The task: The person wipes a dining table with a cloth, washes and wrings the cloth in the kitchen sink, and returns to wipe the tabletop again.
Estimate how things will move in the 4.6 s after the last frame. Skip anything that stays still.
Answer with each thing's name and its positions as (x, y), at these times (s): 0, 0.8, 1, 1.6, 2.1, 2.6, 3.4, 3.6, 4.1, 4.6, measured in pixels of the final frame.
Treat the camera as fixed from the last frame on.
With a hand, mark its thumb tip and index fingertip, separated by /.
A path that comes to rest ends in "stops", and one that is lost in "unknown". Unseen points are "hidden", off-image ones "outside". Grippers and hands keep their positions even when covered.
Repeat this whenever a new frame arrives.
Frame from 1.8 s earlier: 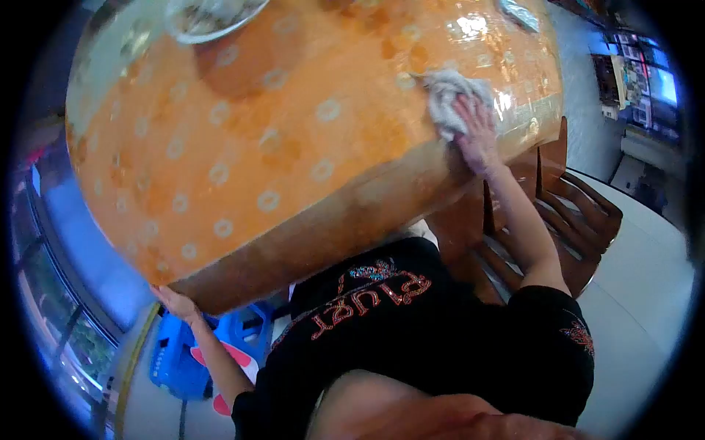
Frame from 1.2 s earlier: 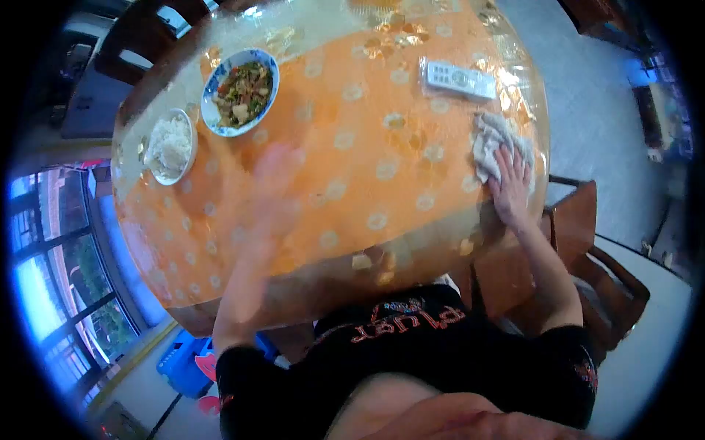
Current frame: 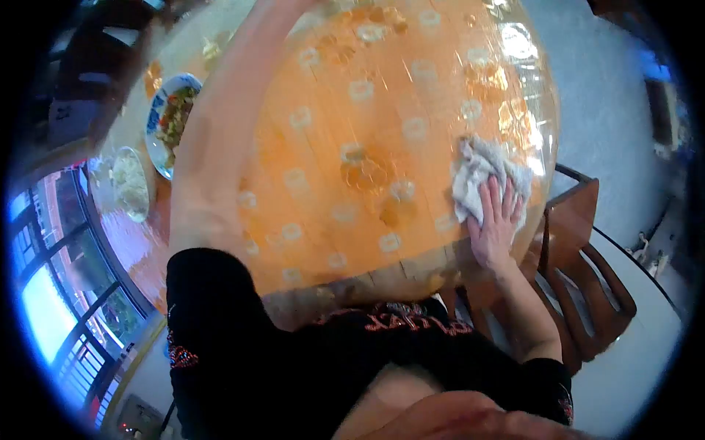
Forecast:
white cleaning cloth: (488, 181) (316, 238) (342, 207) (435, 148) (498, 109) (237, 284) (222, 311) (294, 298) (470, 112) (449, 84)
left hand: outside (231, 208)/(216, 193) (232, 206)/(218, 192) (214, 219)/(196, 208) (196, 245)/(183, 227) (209, 318)/(199, 315) (209, 324)/(199, 324) (208, 324)/(199, 323) (212, 309)/(199, 308) (262, 296)/(246, 292)
right hand: (475, 223)/(486, 186) (327, 272)/(308, 250) (368, 187)/(368, 167) (256, 126)/(242, 101) (485, 132)/(492, 104) (262, 302)/(244, 292) (243, 322)/(226, 318) (329, 319)/(301, 315) (449, 134)/(440, 111) (448, 103)/(436, 80)

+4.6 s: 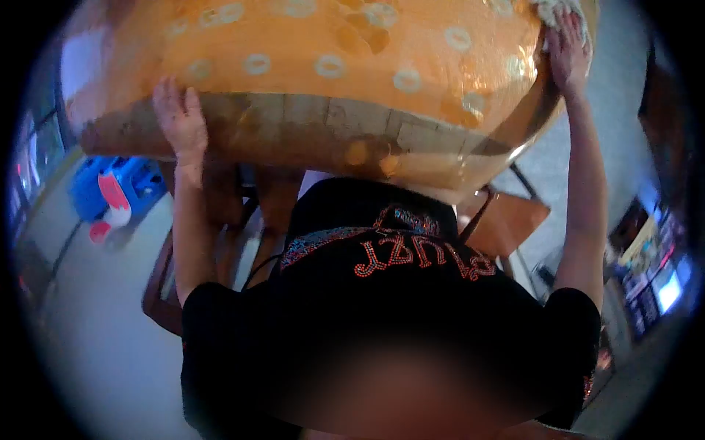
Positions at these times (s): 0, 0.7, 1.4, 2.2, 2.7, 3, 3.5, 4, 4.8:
white cleaning cloth: (562, 22) outside (423, 113) (152, 106) (503, 60) (401, 63) (182, 44) hidden hidden
left hand: (194, 91)/(178, 76) (207, 83)/(187, 74) (461, 128)/(448, 101) (170, 62)/(145, 70) (511, 77)/(497, 56) (334, 109)/(312, 104) (278, 119)/(252, 124) (290, 38)/(260, 44) unknown
right hand: (547, 33)/(555, 9) outside (511, 28)/(496, 4) (491, 10)/outside outside (443, 87)/(398, 64) (219, 51)/(200, 44) unknown

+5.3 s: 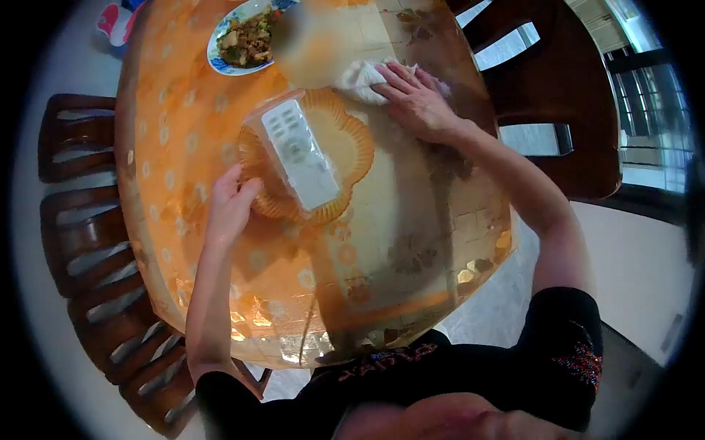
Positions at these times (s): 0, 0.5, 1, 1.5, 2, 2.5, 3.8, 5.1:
white cleaning cloth: (380, 81) (452, 75) (361, 30) (384, 54) (453, 255) (374, 303) (360, 344) (660, 165)
white remote control in plastic wrap: (300, 154) (344, 82) (297, 153) (307, 125) hidden hidden hidden hidden
amber scalloped plastic tray: (307, 157) (344, 90) (306, 153) (315, 126) hidden hidden hidden hidden
left hand: (257, 181)/(260, 165) (303, 116)/(300, 101) (260, 186)/(262, 170) (268, 162)/(267, 149) (344, 83)/(337, 77) (222, 274)/(230, 259) (319, 377)/(326, 367) (666, 153)/(666, 151)
right hand: (394, 93)/(378, 74) (459, 104)/(455, 81) (378, 30)/(373, 24) (401, 72)/(393, 63) (450, 280)/(448, 269) (394, 310)/(391, 307) (383, 343)/(365, 327) (657, 163)/(650, 154)

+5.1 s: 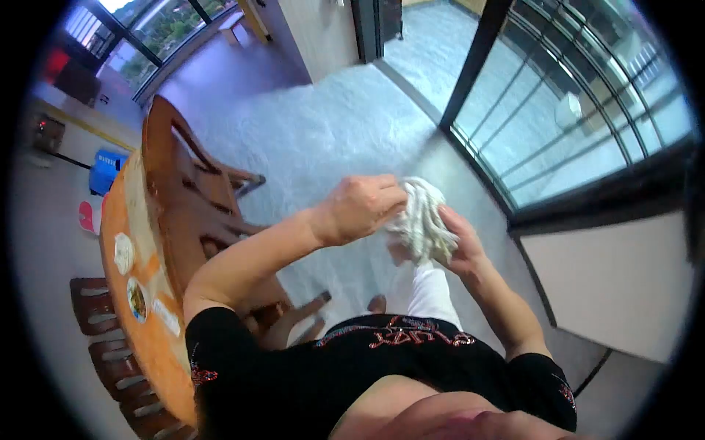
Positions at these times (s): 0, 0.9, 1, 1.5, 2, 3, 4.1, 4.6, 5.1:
white cleaning cloth: (421, 222) (420, 6) (430, 2) outside outside outside outside outside outside
left hand: (397, 209)/(399, 203) outside outside outside outside outside outside outside outside
right hand: (442, 204)/(420, 201) outside/(421, 1) outside outside outside outside outside outside outside

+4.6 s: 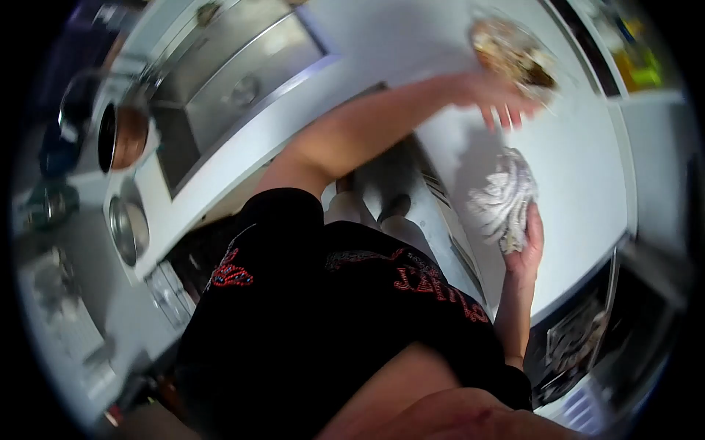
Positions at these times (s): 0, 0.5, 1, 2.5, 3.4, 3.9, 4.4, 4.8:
white cleaning cloth: (503, 200) (263, 90) (260, 83) (255, 66) (223, 105) (229, 98) (255, 71) (245, 83)
left hand: (534, 111)/(525, 118) (225, 102)/(235, 81) (220, 104)/(217, 97) (220, 88)/(228, 86) (216, 95)/(226, 92) (214, 94)/(220, 91) (210, 91)/(219, 88) (216, 90)/(226, 88)
right hand: (532, 207)/(520, 191) (250, 76)/(255, 76) (263, 72)/(266, 66) (251, 58)/(258, 55) (210, 103)/(216, 98) (216, 94)/(221, 91) (251, 70)/(256, 66) (238, 67)/(250, 62)

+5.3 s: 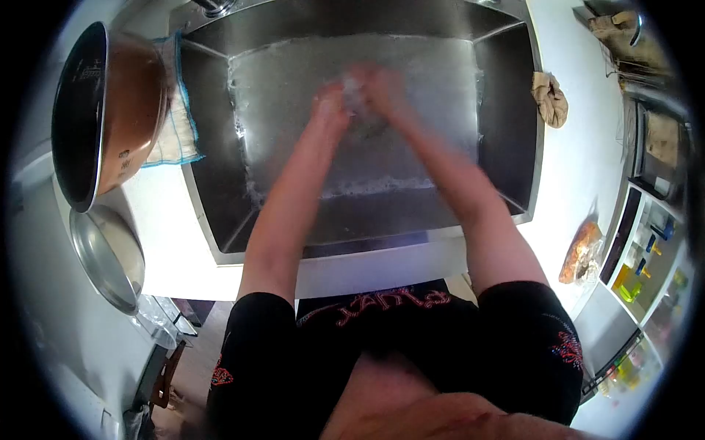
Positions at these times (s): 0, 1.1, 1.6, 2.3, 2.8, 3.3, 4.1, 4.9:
white cleaning cloth: (355, 95) (419, 84) (412, 74) (415, 132) (436, 116) (409, 109) (408, 115) (416, 126)
left hand: (334, 76)/(345, 75) (361, 84)/(370, 89) (354, 88)/(358, 86) (401, 107)/(412, 113) (430, 120)/(439, 113) (419, 122)/(414, 123) (418, 133)/(413, 122) (424, 145)/(419, 140)
right hand: (357, 79)/(365, 76) (421, 94)/(428, 83) (436, 97)/(443, 87) (429, 154)/(419, 143) (417, 62)/(404, 64) (391, 84)/(392, 79) (402, 87)/(401, 86) (411, 95)/(404, 93)

